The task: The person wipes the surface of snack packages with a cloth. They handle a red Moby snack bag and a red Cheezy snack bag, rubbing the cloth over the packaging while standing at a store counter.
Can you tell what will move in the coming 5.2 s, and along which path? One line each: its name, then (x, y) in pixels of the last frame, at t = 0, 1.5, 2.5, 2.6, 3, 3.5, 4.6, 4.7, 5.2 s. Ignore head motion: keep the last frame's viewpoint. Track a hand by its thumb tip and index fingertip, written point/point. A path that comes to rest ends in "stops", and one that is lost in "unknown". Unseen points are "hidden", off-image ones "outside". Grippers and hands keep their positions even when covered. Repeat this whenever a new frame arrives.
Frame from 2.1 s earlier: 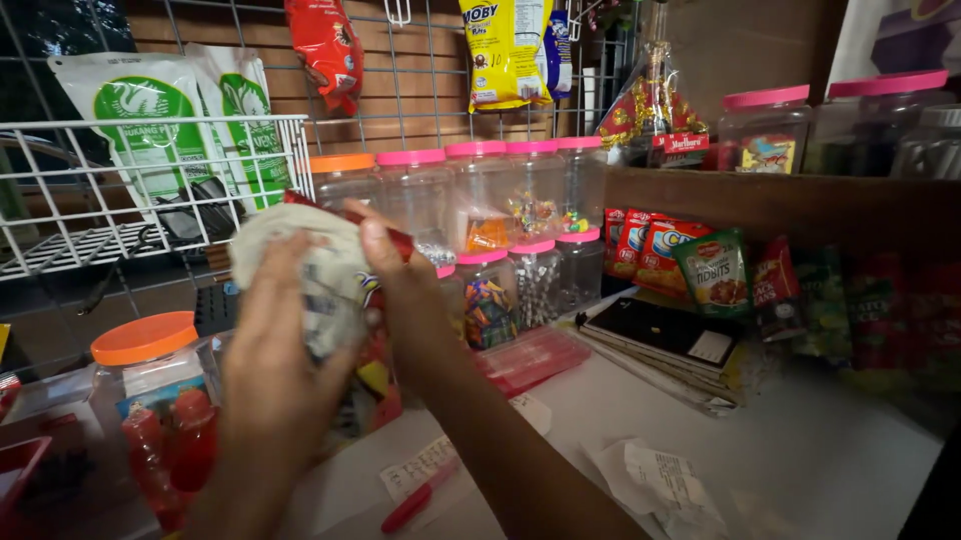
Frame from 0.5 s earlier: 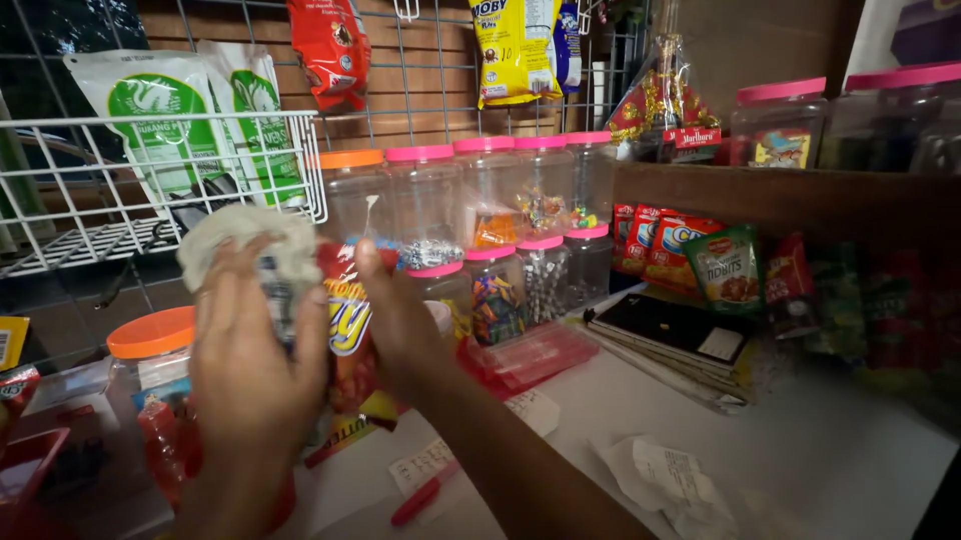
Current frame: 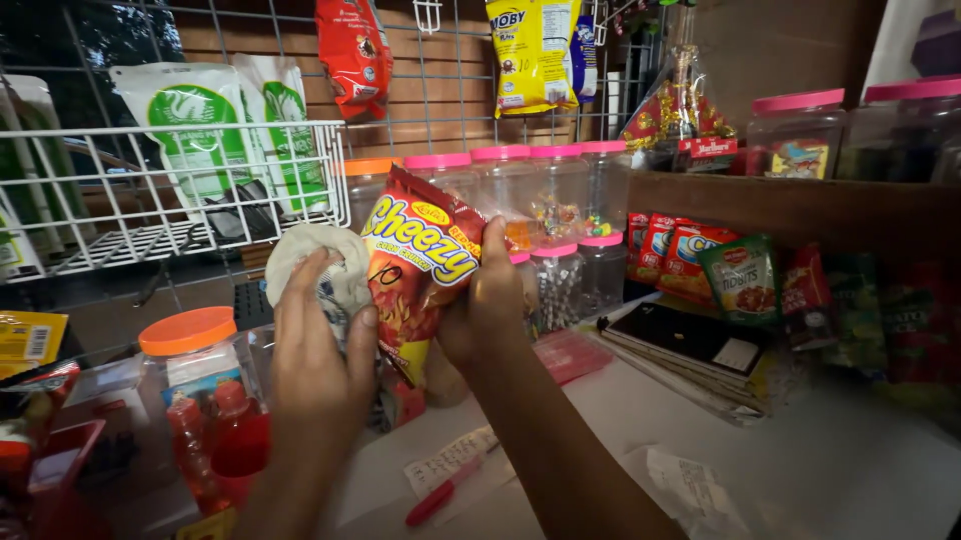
grey patterned cloth: (333, 307) (278, 354) (313, 309) (325, 293) (315, 301) (295, 293) (326, 398) (316, 384) (319, 312)
red Cheezy snack bag: (420, 267) (337, 271) (377, 286) (399, 267) (377, 295) (365, 295) (370, 304) (336, 275) (374, 287)
left hand: (369, 309)/(325, 254) (322, 296)/(266, 232) (338, 278)/(264, 231) (397, 310)/(343, 231) (343, 289)/(307, 232) (327, 280)/(285, 218) (364, 311)/(333, 281) (341, 297)/(294, 271) (353, 292)/(292, 228)
right hand: (497, 216)/(438, 205) (398, 240)/(426, 206) (418, 231)/(392, 257) (412, 215)/(396, 278) (409, 232)/(383, 273) (404, 229)/(354, 261) (447, 221)/(426, 220) (404, 229)/(421, 201) (409, 221)/(344, 217)

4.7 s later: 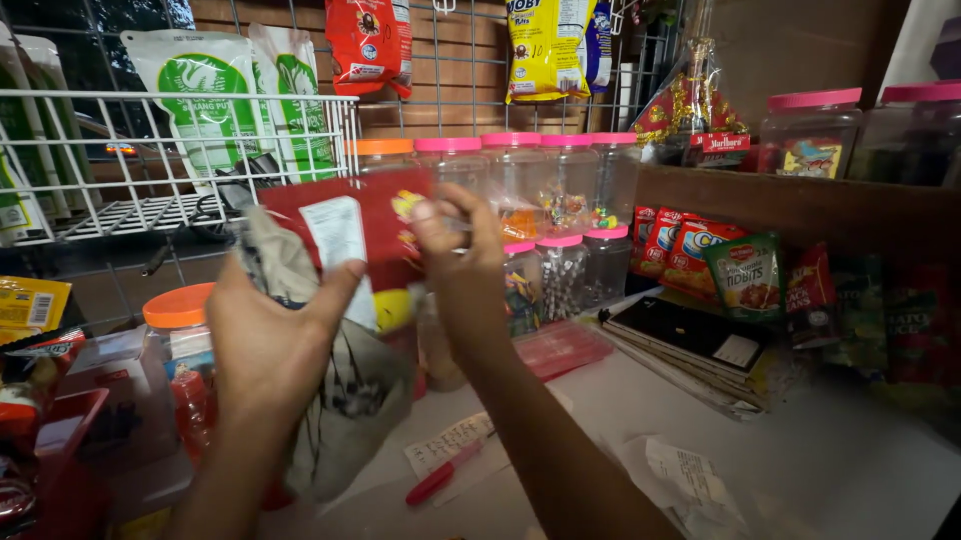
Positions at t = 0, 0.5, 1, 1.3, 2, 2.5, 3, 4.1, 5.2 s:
grey patterned cloth: (330, 360) (335, 288) (354, 278) (346, 275) (377, 276) (322, 312) (348, 271) (337, 341) (386, 297)
red Cheezy snack bag: (353, 252) (392, 266) (408, 278) (404, 274) (320, 245) (371, 282) (411, 265) (382, 289) (334, 246)
left hand: (358, 275)/(311, 246) (370, 270)/(312, 202) (387, 286)/(351, 212) (377, 294)/(345, 212) (414, 311)/(394, 237) (340, 262)/(290, 201) (401, 286)/(350, 219) (330, 256)/(301, 215) (438, 319)/(410, 256)
right hand: (424, 208)/(440, 181) (431, 200)/(363, 194) (423, 209)/(378, 247) (427, 205)/(372, 229) (446, 211)/(378, 226) (428, 216)/(369, 237) (397, 225)/(355, 220) (439, 210)/(390, 229) (445, 218)/(367, 240)

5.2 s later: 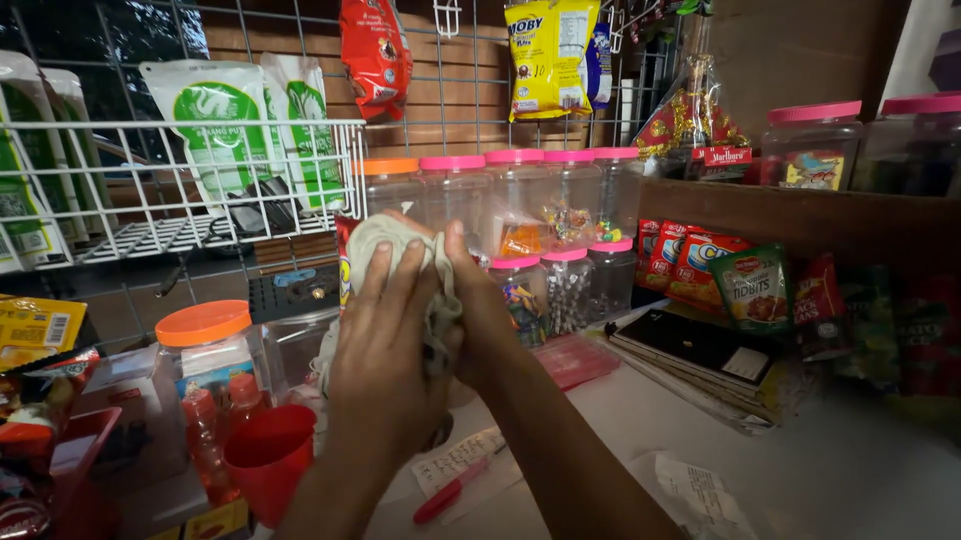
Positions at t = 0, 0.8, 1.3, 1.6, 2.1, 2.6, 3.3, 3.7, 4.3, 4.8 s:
grey patterned cloth: (398, 307) (331, 356) (345, 397) (390, 306) (348, 304) (295, 380) (372, 294) (320, 307) (340, 370) (307, 393)
red Cheezy snack bag: (347, 258) (381, 304) (398, 299) (400, 208) (397, 303) (365, 304) (440, 205) (427, 246) (455, 232) (364, 288)
left hand: (449, 329)/(421, 267) (322, 268)/(314, 261) (384, 304)/(376, 274) (418, 316)/(401, 249) (380, 283)/(335, 219) (327, 277)/(320, 238) (449, 318)/(406, 237) (377, 292)/(313, 229) (304, 275)/(300, 265) (265, 255)/(302, 264)
right hand: (455, 229)/(379, 251) (442, 224)/(381, 237) (458, 212)/(456, 200) (406, 249)/(405, 245) (400, 234)/(355, 279) (450, 215)/(378, 251) (460, 215)/(410, 229) (460, 213)/(411, 214) (483, 217)/(463, 217) (391, 256)/(419, 291)

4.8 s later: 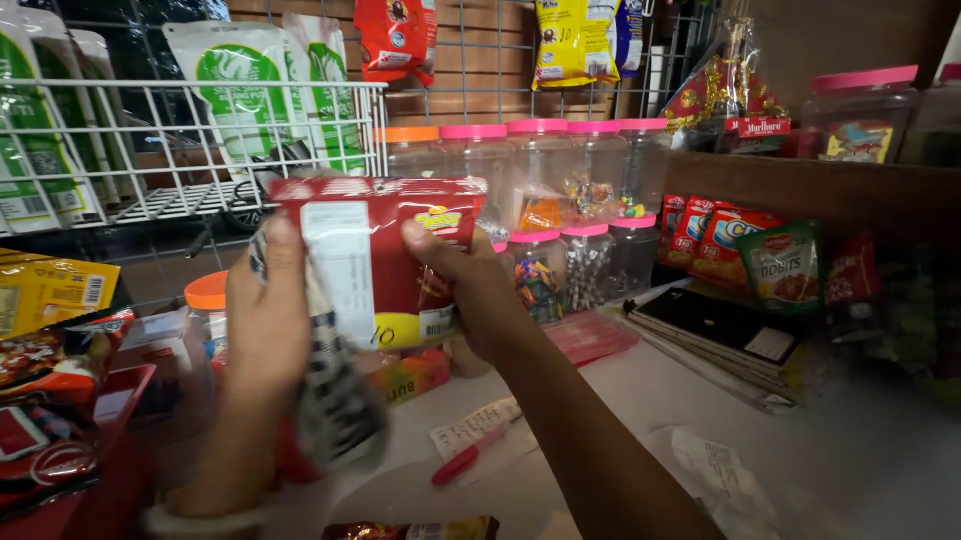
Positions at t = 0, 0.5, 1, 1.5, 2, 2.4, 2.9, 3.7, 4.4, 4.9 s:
grey patterned cloth: (327, 360) (393, 311) (354, 295) (347, 292) (330, 293) (353, 287) (366, 298) (344, 276) (394, 347) (445, 430)
red Cheezy snack bag: (383, 258) (408, 207) (412, 278) (409, 283) (399, 280) (406, 268) (413, 278) (436, 206) (443, 217) (502, 200)
left hand: (286, 222)/(321, 234) (404, 259)/(359, 207) (384, 257)/(340, 199) (390, 270)/(355, 199) (364, 253)/(332, 194) (372, 250)/(337, 185) (400, 273)/(348, 197) (432, 275)/(363, 203) (399, 269)/(333, 212) (476, 331)/(459, 304)
right hand: (409, 226)/(437, 262) (408, 231)/(411, 188) (426, 219)/(390, 260) (425, 198)/(368, 230) (437, 208)/(369, 223) (448, 216)/(380, 255) (434, 199)/(369, 225) (428, 248)/(397, 256) (467, 198)/(415, 199) (548, 183)/(496, 171)

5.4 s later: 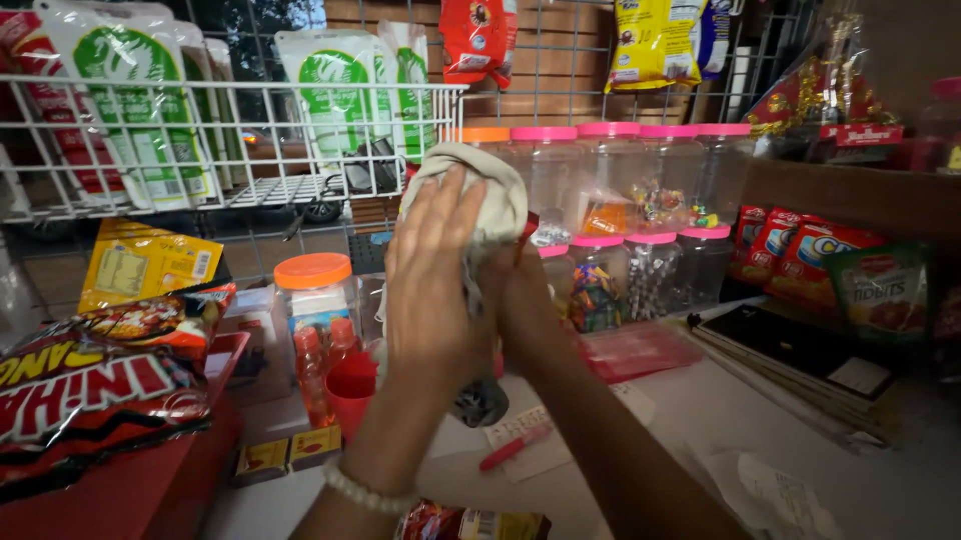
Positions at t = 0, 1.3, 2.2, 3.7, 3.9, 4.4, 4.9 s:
grey patterned cloth: (466, 262) (409, 292) (482, 297) (433, 307) (480, 307) (495, 320) (497, 322)
red Cheezy snack bag: (518, 240) (464, 239) (428, 211) (476, 241) (501, 232) (479, 233) (466, 230)
left hand: (508, 252)/(472, 188) (436, 228)/(392, 177) (494, 305)/(494, 219) (415, 214)/(383, 201) (507, 275)/(480, 217) (520, 277)/(497, 223) (520, 282)/(499, 225)
right hand: (495, 248)/(478, 246) (510, 217)/(464, 231) (537, 213)/(476, 228) (503, 222)/(492, 193) (499, 228)/(457, 220) (530, 209)/(500, 226) (531, 204)/(478, 229)

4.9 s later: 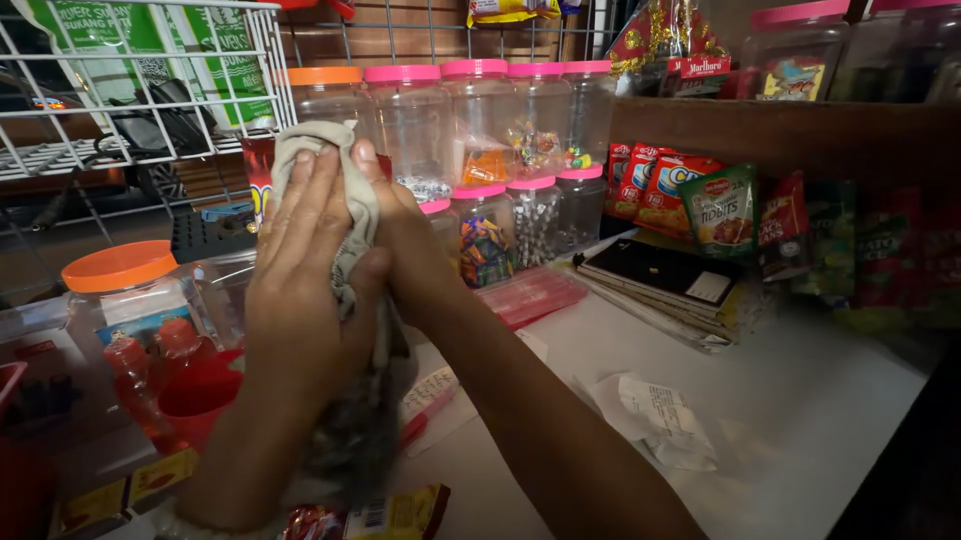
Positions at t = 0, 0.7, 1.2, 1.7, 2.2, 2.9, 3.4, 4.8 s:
grey patterned cloth: (348, 300) (335, 299) (340, 295) (341, 298) (359, 300) (323, 299) (331, 306) (326, 292)
red Cheezy snack bag: (293, 187) (344, 211) (362, 217) (350, 194) (330, 197) (343, 224) (345, 227) (345, 185)
left hand: (369, 246)/(334, 177) (337, 233)/(298, 163) (356, 238)/(304, 160) (358, 245)/(311, 171) (391, 251)/(351, 190) (330, 229)/(294, 174) (328, 232)/(294, 189) (321, 211)/(280, 150)
right hand: (373, 147)/(314, 184) (343, 152)/(315, 219) (357, 146)/(317, 200) (362, 134)/(313, 174) (389, 133)/(335, 174) (369, 140)/(341, 208) (372, 138)/(334, 194) (330, 165)/(300, 215)

